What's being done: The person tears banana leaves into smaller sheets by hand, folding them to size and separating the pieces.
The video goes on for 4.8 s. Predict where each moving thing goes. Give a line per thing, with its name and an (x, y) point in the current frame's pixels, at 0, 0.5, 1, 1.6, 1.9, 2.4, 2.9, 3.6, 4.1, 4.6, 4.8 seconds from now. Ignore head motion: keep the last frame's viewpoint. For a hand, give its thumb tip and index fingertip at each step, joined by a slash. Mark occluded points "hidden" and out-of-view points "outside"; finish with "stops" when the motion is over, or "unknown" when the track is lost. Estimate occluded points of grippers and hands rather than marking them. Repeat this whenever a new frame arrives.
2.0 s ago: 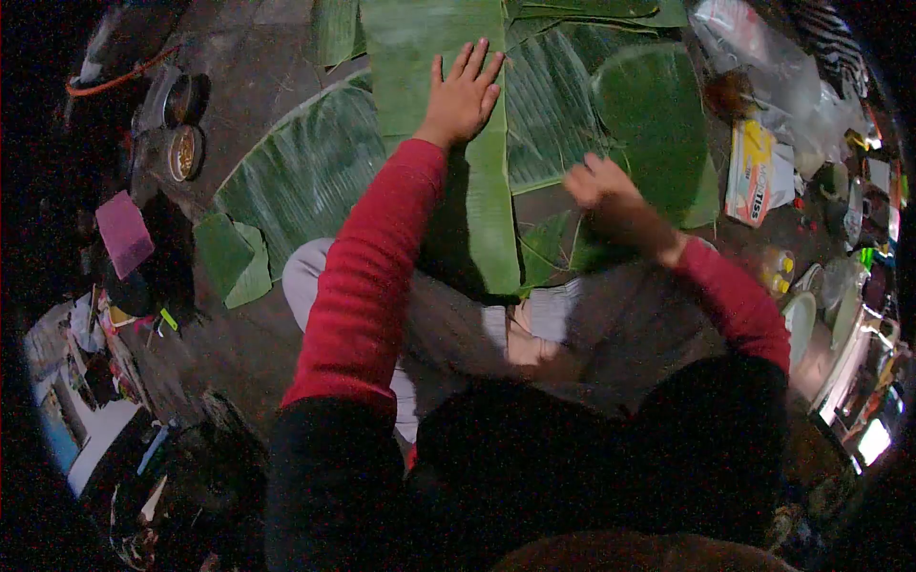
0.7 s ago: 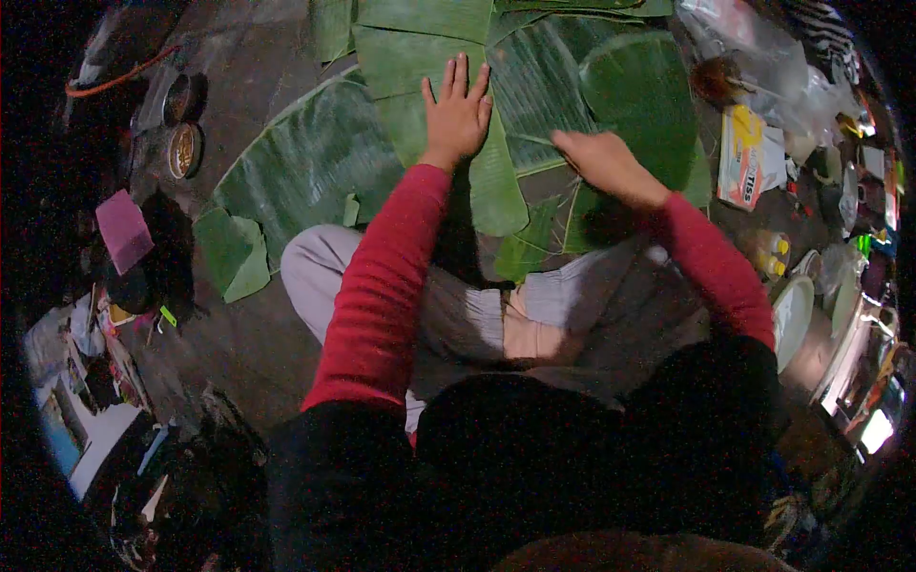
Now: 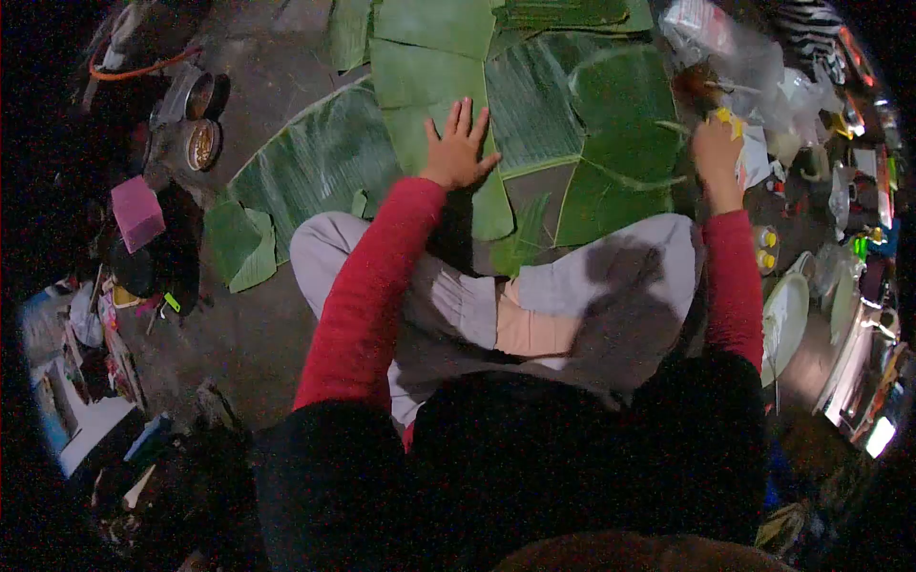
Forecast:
light green banana leaf sheet: (441, 160) (447, 138) (442, 138) (410, 17) outside outside stops
long dark green banana leaf: (351, 154) (351, 154) (351, 154) (351, 154) (351, 154) (351, 154) (431, 131) (461, 113) (428, 113) (415, 115) (450, 114)
long pale green banana leaf: hidden hidden hidden hidden hidden hidden hidden (489, 163) (438, 175) hidden hidden
thin leaf edge strip: (630, 177) (629, 198) hidden hidden hidden hidden hidden hidden hidden hidden hidden
left hand: (498, 155)/(485, 108) (512, 192)/(502, 145) (509, 190)/(506, 179) (513, 163)/(497, 155) (512, 163)/(499, 156) (476, 146)/(468, 142) (497, 183)/(502, 152) (389, 175)/(401, 141) (321, 198)/(316, 176) (349, 175)/(346, 159) (423, 126)/(419, 100)
right hand: (688, 126)/(697, 119) (477, 106)/(506, 93) (450, 95)/(487, 82) outside outside (498, 114)/(502, 88) (600, 134)/(611, 100) (761, 104)/(768, 96) (665, 128)/(666, 125) (669, 125)/(693, 120) (588, 143)/(598, 109)

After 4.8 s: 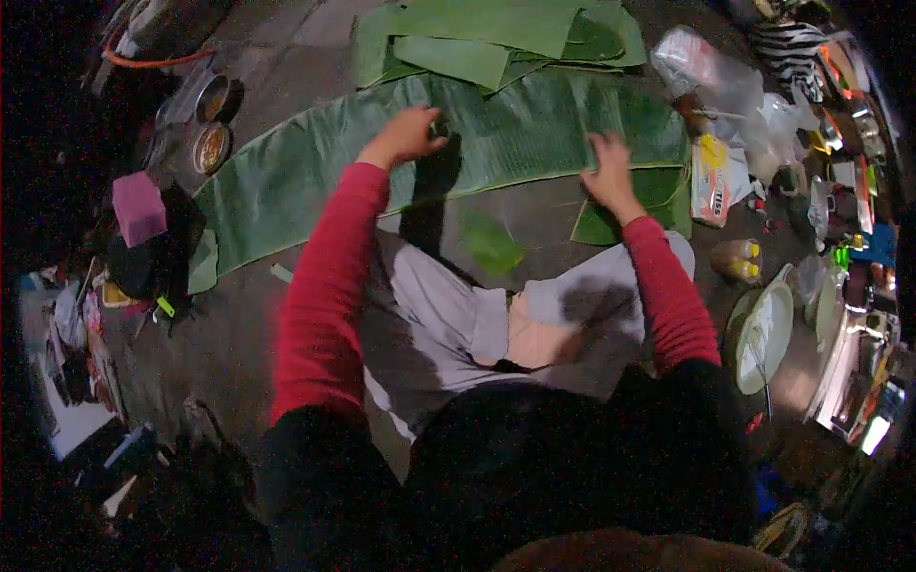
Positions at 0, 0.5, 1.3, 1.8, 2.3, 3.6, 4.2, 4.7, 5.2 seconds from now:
long dark green banana leaf: (451, 140) (451, 140) (462, 157) (477, 149) (443, 140) (415, 159) (423, 162) (405, 173) (322, 157)
short dark green banana leaf piece: hidden hidden hidden hidden hidden hidden hidden (530, 120) (517, 90)
left hand: (441, 145)/(439, 121) (481, 167)/(482, 129) (501, 132)/(500, 102) (502, 72)/(494, 50) (387, 87)/(374, 73) (382, 88)/(372, 78) (377, 91)/(365, 85) (381, 82)/(377, 87) (267, 90)/(269, 91)
right hand: (589, 167)/(599, 137) (561, 186)/(555, 176) (543, 88)/(547, 73) (566, 77)/(575, 68) (579, 58)/(583, 47) (447, 80)/(456, 67) (404, 91)/(411, 82) (412, 85)/(422, 76) (502, 25)/(514, 23)

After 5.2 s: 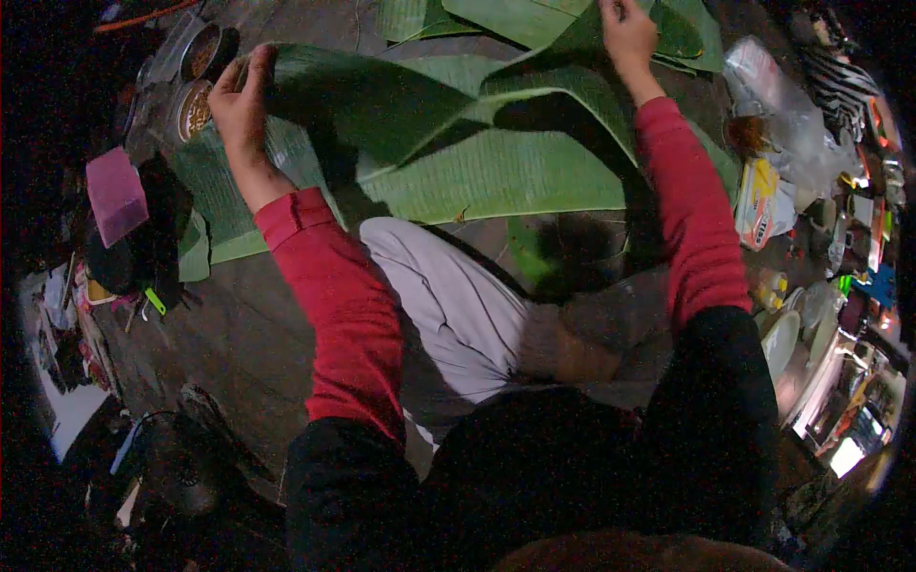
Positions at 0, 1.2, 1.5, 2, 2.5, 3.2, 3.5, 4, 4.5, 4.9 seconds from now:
long dark green banana leaf: (336, 122) (359, 136) (351, 122) (406, 62) (396, 60) (399, 65) (400, 67) (389, 72) (378, 76) (370, 80)
short dark green banana leaf piece: (608, 86) (638, 101) (727, 50) (693, 5) (678, 30) (627, 101) stops
long thin leaf rib strip: hidden hidden hidden hidden hidden (588, 62) (586, 70) (555, 65) (547, 87) (544, 101)
left hand: (271, 46)/(273, 45) (379, 44)/(379, 35) (311, 5)/outside outside (590, 36)/(600, 8) unknown
right hand: outside (664, 167)/(680, 143) (783, 89)/(789, 44) (733, 63)/(719, 24) (610, 49)/(606, 38) (610, 82)/(607, 73) (612, 87)/(608, 79) (562, 64)/(569, 61) (573, 106)/(566, 98) (563, 115)/(573, 108)

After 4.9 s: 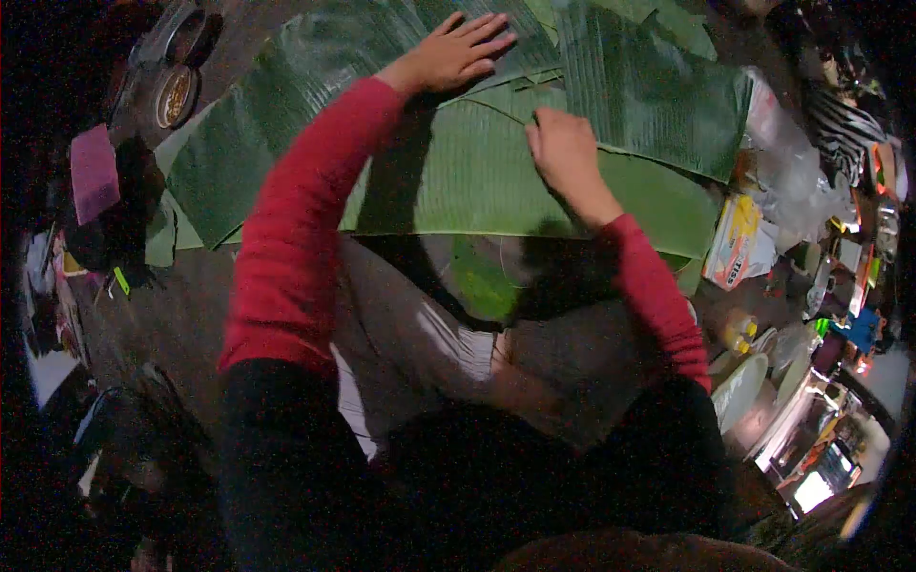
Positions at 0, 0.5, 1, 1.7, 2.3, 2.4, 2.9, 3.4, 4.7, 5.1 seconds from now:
long dark green banana leaf: (329, 83) (304, 107) (297, 116) (288, 126) (278, 129) (282, 131) (282, 133) (285, 131) (339, 89) (345, 75)
long thin leaf rib strip: (508, 116) (464, 102) (445, 175) (414, 188) (388, 200) (377, 211) (363, 196) (350, 182) (426, 60) (516, 122)
left hand: (491, 67)/(515, 44) (443, 92)/(464, 66) (441, 90)/(461, 62) (379, 119)/(398, 92) (324, 150)/(341, 120) (320, 154)/(336, 124) (323, 155)/(337, 123) (298, 173)/(310, 142) (340, 142)/(348, 110) (400, 94)/(413, 63)
right hand: (527, 133)/(538, 126) (461, 121)/(472, 116) (457, 192)/(468, 185) (393, 185)/(403, 182) (401, 210)/(415, 200) (383, 208)/(399, 194) (356, 223)/(359, 212) (357, 184)/(371, 177) (416, 67)/(428, 64) (474, 40)/(493, 40)

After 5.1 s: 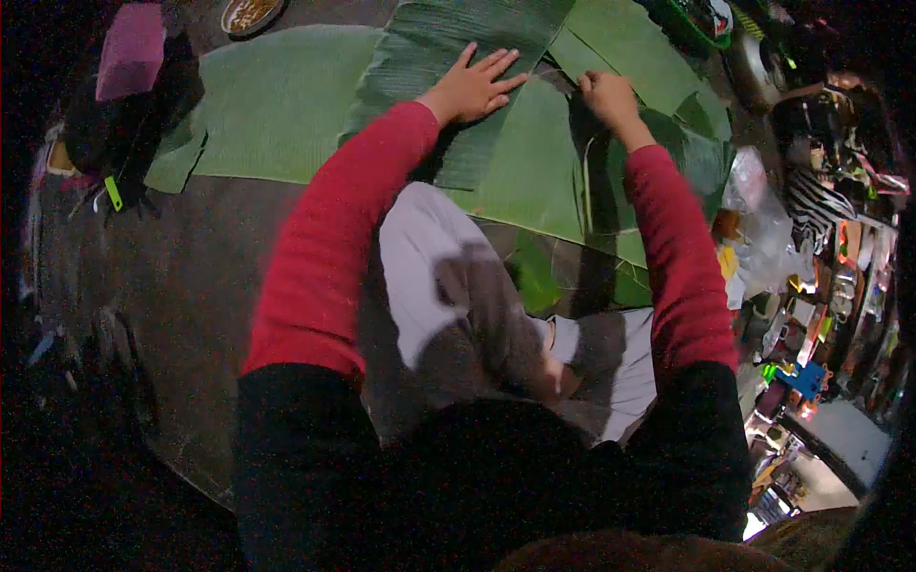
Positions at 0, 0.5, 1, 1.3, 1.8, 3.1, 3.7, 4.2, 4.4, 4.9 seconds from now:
long thin leaf rib strip: (587, 150) (563, 193) (570, 136) (537, 143) (533, 158) (534, 178) (527, 177) (530, 195) (530, 187) (523, 167)
left hand: (504, 94)/(524, 72) (506, 98)/(528, 78) (511, 103)/(531, 79) (514, 105)/(534, 81) (512, 105)/(536, 83) (507, 105)/(531, 84) (508, 106)/(532, 84) (508, 106)/(531, 85) (507, 104)/(529, 82) (478, 152)/(505, 121)
right hand: (578, 74)/(586, 78) (573, 157)/(579, 159) (584, 94)/(589, 77) (540, 85)/(545, 79) (543, 102)/(548, 101) (547, 153)/(545, 157) (523, 128)/(529, 128) (540, 150)/(532, 159) (545, 142)/(537, 152) (521, 118)/(541, 93)

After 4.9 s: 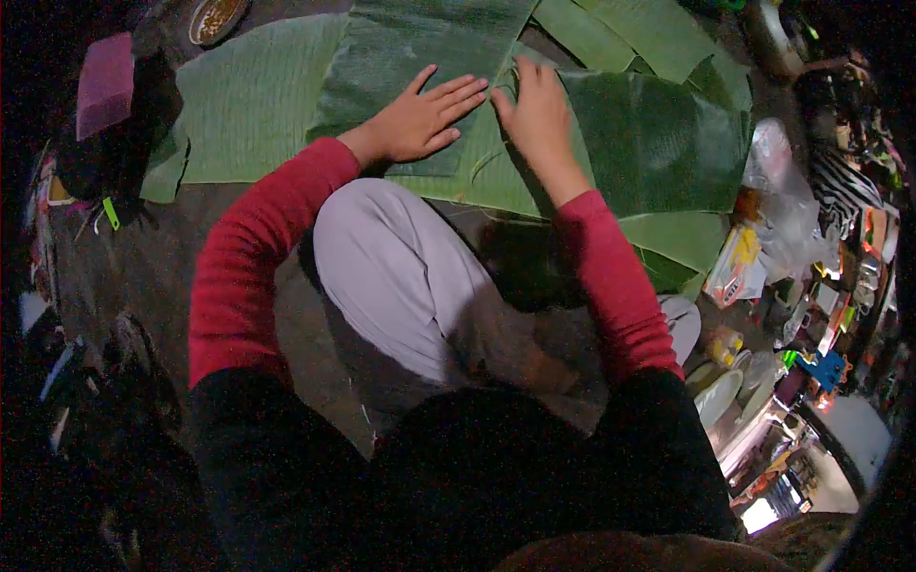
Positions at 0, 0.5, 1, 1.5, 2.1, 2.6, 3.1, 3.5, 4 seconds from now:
long dark green banana leaf: (426, 43) (425, 45) (423, 47) (422, 49) (441, 33) (452, 8) outside outside outside
long thin leaf rib strip: (504, 143) (496, 145) (485, 164) (504, 165) (576, 239) (506, 213) stops
right hand: (501, 90)/(522, 61) (521, 73)/(505, 79) (513, 117)/(509, 130) (545, 135)/(543, 142) (649, 205)/(640, 199) (533, 3)/(541, 10) outside (757, 12)/(739, 11) (725, 59)/(712, 64)

